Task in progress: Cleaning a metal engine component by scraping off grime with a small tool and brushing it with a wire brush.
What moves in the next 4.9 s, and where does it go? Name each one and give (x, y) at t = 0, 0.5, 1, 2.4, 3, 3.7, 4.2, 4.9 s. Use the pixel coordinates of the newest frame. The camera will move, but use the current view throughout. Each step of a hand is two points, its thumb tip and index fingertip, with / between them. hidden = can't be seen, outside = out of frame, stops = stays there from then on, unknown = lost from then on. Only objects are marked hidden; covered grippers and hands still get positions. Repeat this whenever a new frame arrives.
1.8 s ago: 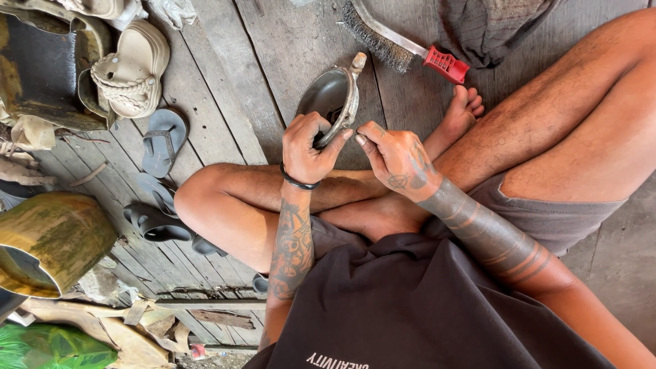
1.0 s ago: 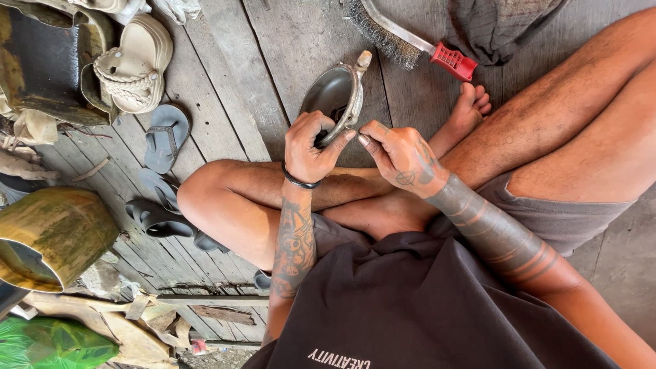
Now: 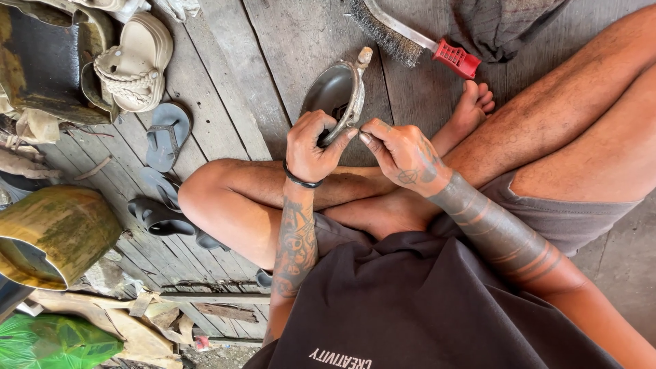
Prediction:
left hand: (355, 126)/(337, 135) (358, 122)/(339, 131) (356, 125)/(336, 132) (361, 124)/(340, 132) (340, 116)/(340, 131) stops

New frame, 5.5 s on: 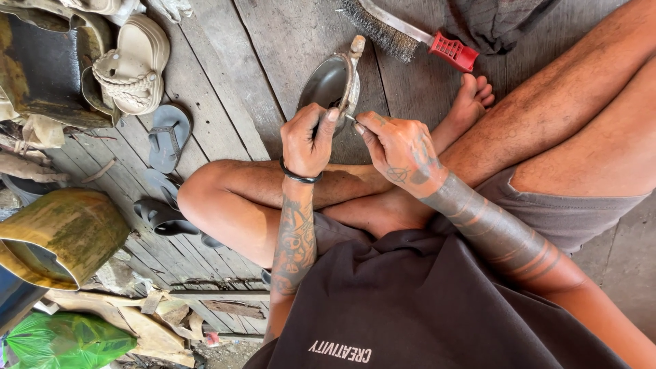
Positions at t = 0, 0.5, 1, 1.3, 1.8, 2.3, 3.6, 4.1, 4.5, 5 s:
round metal engine cover: (330, 89) (327, 90) (323, 115) (326, 121) (327, 121) (328, 122) (328, 123) (325, 124) (329, 120) (312, 132)
small thin scraping tool: (355, 120) (350, 120) (355, 118) (391, 113) (389, 114) (390, 112) (410, 97) (368, 109) (366, 105) (370, 116)
left hand: (331, 109)/(331, 130) (323, 107)/(323, 132) (292, 110)/(286, 144) (301, 116)/(291, 150) (305, 118)/(293, 150) (305, 120)/(294, 152) (304, 121)/(296, 154) (296, 116)/(289, 151) (300, 112)/(297, 150) (271, 116)/(276, 149)
right hand: (365, 124)/(358, 131) (361, 122)/(355, 125) (363, 123)/(359, 120) (361, 115)/(359, 117) (353, 122)/(348, 127) (351, 127)/(350, 131) (365, 110)/(369, 119) (366, 110)/(366, 111) (366, 106)/(362, 108) (359, 117)/(355, 118)

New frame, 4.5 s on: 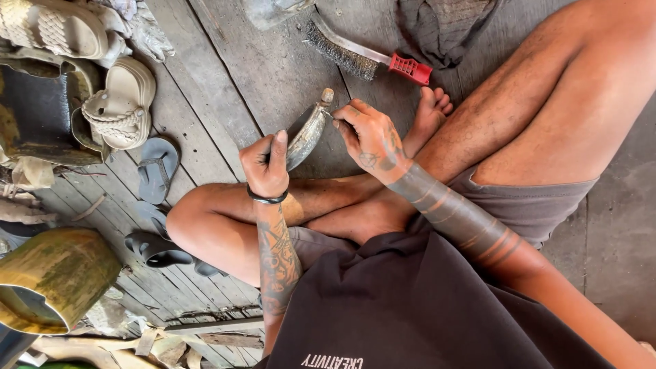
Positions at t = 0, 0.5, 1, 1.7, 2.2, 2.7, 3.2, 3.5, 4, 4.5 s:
round metal engine cover: (305, 136) (292, 149) (292, 140) (275, 109) (273, 106) stops
small thin scraping tool: (338, 120) (343, 130) (340, 126) (349, 123) (367, 160) (343, 114) (328, 119) (327, 123) (320, 115) (320, 125)
left hand: (278, 131)/(278, 166) (252, 137)/(259, 167) (288, 137)/(270, 133) (272, 93)/(241, 82) (303, 116)/(242, 76) (290, 101)/(258, 66) (307, 118)/(278, 69) (312, 129)/(280, 74) (316, 111)/(278, 75) (316, 115)/(279, 77)
right hand: (339, 121)/(335, 123) (333, 132)/(330, 132) (337, 130)/(335, 125) (347, 127)/(347, 124) (351, 151)/(345, 148) (348, 130)/(338, 105) (345, 135)/(329, 112) (347, 141)/(332, 119) (349, 134)/(322, 114) (339, 166)/(325, 123)

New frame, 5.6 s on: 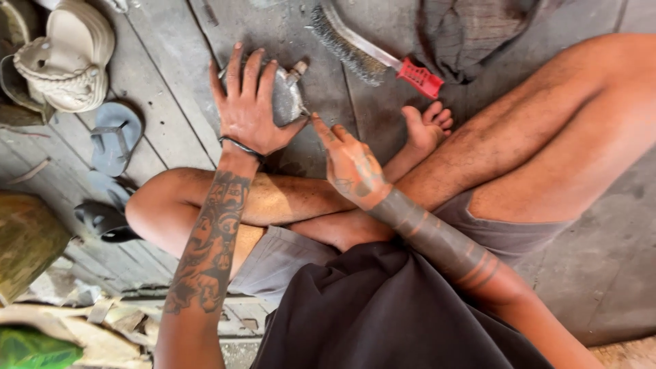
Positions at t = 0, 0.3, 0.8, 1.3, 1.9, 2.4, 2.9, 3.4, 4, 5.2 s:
round metal engine cover: (269, 96) (287, 94) (276, 99) (279, 100) (280, 97) (273, 88) (260, 99) (260, 90) stops
small thin scraping tool: (311, 116) (309, 113) (307, 108) (305, 103) (303, 97) (309, 106) (316, 116) (304, 103) (310, 98) (327, 85)
left hand: (314, 112)/(274, 62) (314, 103)/(286, 55) (303, 105)/(274, 61) (306, 105)/(272, 59) (307, 102)/(273, 55) (297, 105)/(271, 55) (275, 83)/(259, 50) (275, 77)/(258, 46) stops
right hand: (333, 153)/(313, 113) (309, 137)/(310, 94) (324, 130)/(307, 92) (331, 138)/(308, 100) (330, 133)/(305, 94) (306, 116)/(299, 89) (321, 129)/(305, 94) (324, 145)/(307, 103) (329, 129)/(316, 98) (341, 88)/(322, 83)

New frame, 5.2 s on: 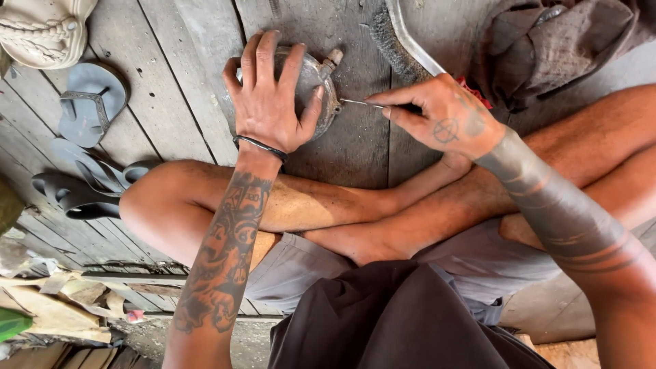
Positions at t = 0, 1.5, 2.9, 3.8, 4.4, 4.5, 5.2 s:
round metal engine cover: (293, 94) (291, 89) (296, 91) (289, 95) (286, 83) (285, 85) (285, 89)
small thin scraping tool: (374, 105) (355, 111) (344, 111) (351, 104) (347, 101) (345, 103) (344, 98)
right hand: (390, 111)/(368, 101) (383, 128)/(361, 108) (381, 149)/(352, 112) (383, 123)/(354, 104) (384, 132)/(353, 101) (383, 132)/(351, 103) (385, 108)/(351, 101)

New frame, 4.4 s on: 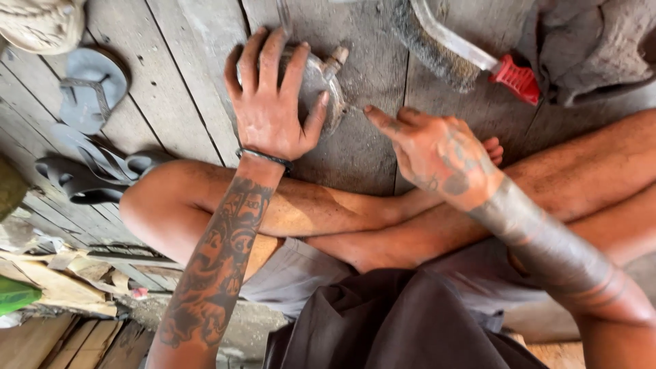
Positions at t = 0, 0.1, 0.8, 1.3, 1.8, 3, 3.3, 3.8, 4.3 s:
round metal engine cover: (296, 90) (295, 93) (295, 96) (296, 99) (297, 99) (307, 101) stops
small thin scraping tool: (360, 110) (357, 112) (357, 106) (348, 99) (347, 98) (352, 107) (352, 111) (355, 105) (351, 105)
right hand: (397, 144)/(366, 110) (396, 145)/(364, 112) (400, 120)/(363, 108) (377, 143)/(355, 98) (375, 137)/(355, 96) (358, 119)/(345, 89) (360, 123)/(345, 94) (355, 115)/(346, 82) (358, 119)/(344, 88)

